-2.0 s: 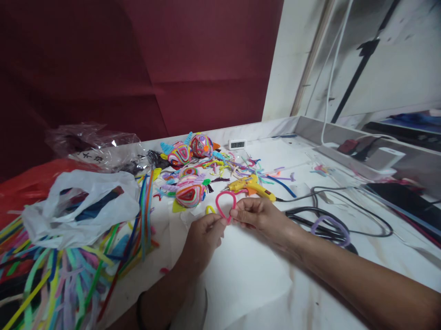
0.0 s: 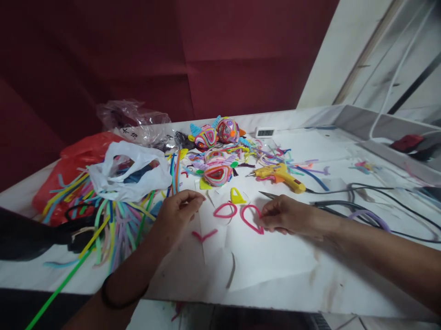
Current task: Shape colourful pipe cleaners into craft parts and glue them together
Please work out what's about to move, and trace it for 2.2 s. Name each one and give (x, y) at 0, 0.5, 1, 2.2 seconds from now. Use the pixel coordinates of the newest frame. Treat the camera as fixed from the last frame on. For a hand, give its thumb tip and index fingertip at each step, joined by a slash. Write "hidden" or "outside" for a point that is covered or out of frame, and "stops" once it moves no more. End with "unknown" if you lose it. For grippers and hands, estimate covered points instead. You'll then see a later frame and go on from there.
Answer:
left hand: (204, 201)/(205, 204) (193, 214)/(193, 217) (166, 191)/(159, 204) (222, 182)/(221, 152)
right hand: (258, 226)/(266, 231) (262, 219)/(274, 228) (273, 214)/(276, 221) (295, 222)/(290, 238)

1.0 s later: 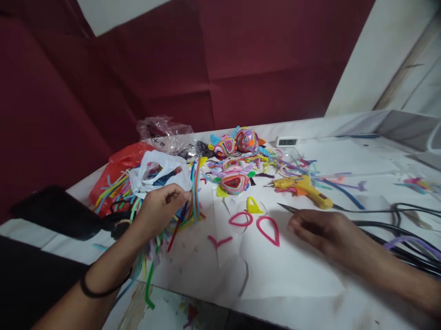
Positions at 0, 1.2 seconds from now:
left hand: (189, 194)/(183, 205) (239, 189)/(239, 160)
right hand: (292, 226)/(296, 233) (313, 236)/(308, 252)

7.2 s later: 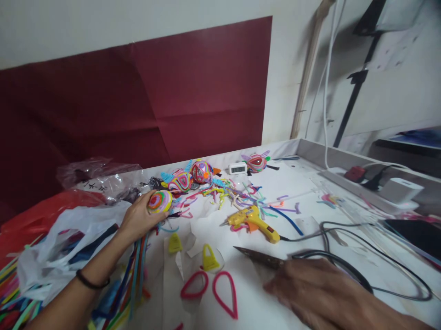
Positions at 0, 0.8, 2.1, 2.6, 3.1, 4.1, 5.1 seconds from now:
striped pipe cleaner dome with yellow rim: (159, 202) (162, 216) (158, 213) (153, 205) (148, 195) (180, 191) (198, 202)
clear plastic half sphere: hidden (243, 186) (350, 156) (274, 236) (228, 219) hidden (206, 202)
left hand: (165, 211)/(158, 192) (169, 222)/(159, 206) (166, 215)/(154, 204) unknown
right hand: (307, 313)/(269, 299) (245, 185)/(244, 188) (341, 157)/(343, 160) (295, 253)/(288, 258) (236, 229)/(229, 236) unknown

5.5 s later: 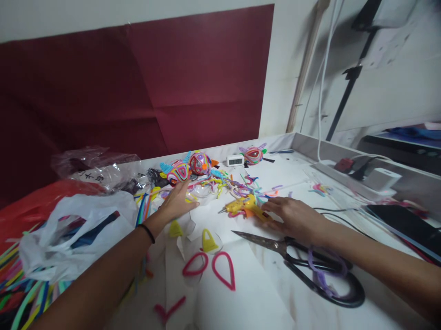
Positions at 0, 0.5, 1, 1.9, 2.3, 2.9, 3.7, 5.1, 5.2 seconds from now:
yellow pipe cleaner fin with open loop: (209, 241) (209, 241) (209, 241) (209, 241) (211, 243) (212, 243) (177, 246) (181, 243) (183, 243)
left hand: (198, 203)/(191, 180) (177, 202)/(176, 190) (172, 228)/(177, 224) (170, 239)/(178, 235) (166, 237)/(173, 232) (166, 237)/(173, 232) (177, 241)/(177, 248) (178, 240)/(177, 242) (179, 241)/(178, 243)
right hand: (262, 220)/(263, 215) (267, 221)/(265, 220) (261, 273)/(254, 283) (218, 233)/(209, 235) (209, 240)/(200, 245) (214, 236)/(209, 239) (177, 230)/(174, 232) (246, 268)/(247, 279) unknown

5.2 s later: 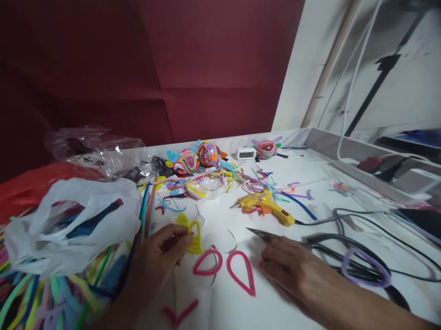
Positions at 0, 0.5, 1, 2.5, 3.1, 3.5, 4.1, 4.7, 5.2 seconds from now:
large pink pipe cleaner loop: (241, 272) (241, 272) (241, 272) (239, 251) (229, 230) (228, 230) (224, 229) (227, 227) (225, 223)
yellow pipe cleaner fin with open loop: (194, 238) (187, 232) (191, 257) hidden (183, 269) stops
left hand: (192, 237)/(190, 239) (183, 230)/(181, 231) (191, 249)/(191, 254) (233, 236)/(230, 249) (225, 218)/(227, 222) (225, 219)/(228, 222) (220, 218)/(224, 221) (224, 216)/(225, 220) (222, 215)/(222, 218)

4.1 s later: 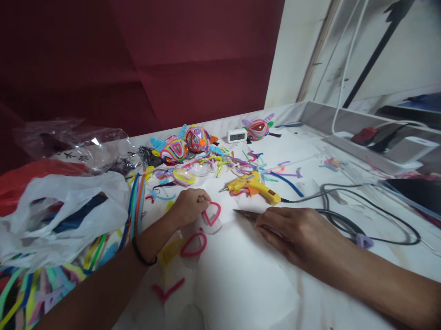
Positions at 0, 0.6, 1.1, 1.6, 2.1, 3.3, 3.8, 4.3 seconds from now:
large pink pipe cleaner loop: (211, 214) (213, 211) (212, 208) (216, 212) (221, 212) (226, 213) (227, 234) (237, 259)
left hand: (206, 203)/(210, 206) (210, 201)/(212, 205) (208, 201)/(208, 203) (208, 208)/(211, 207) (211, 212)/(213, 206) (215, 214)/(217, 211) (215, 229)/(216, 230) (221, 250)/(222, 249)
right hand: (261, 228)/(259, 234) (253, 246)/(257, 257) (251, 250)/(257, 260) (252, 239)/(258, 250) (266, 222)/(261, 222) (271, 217)/(262, 215) (240, 212)/(223, 207) (232, 213)/(223, 210)

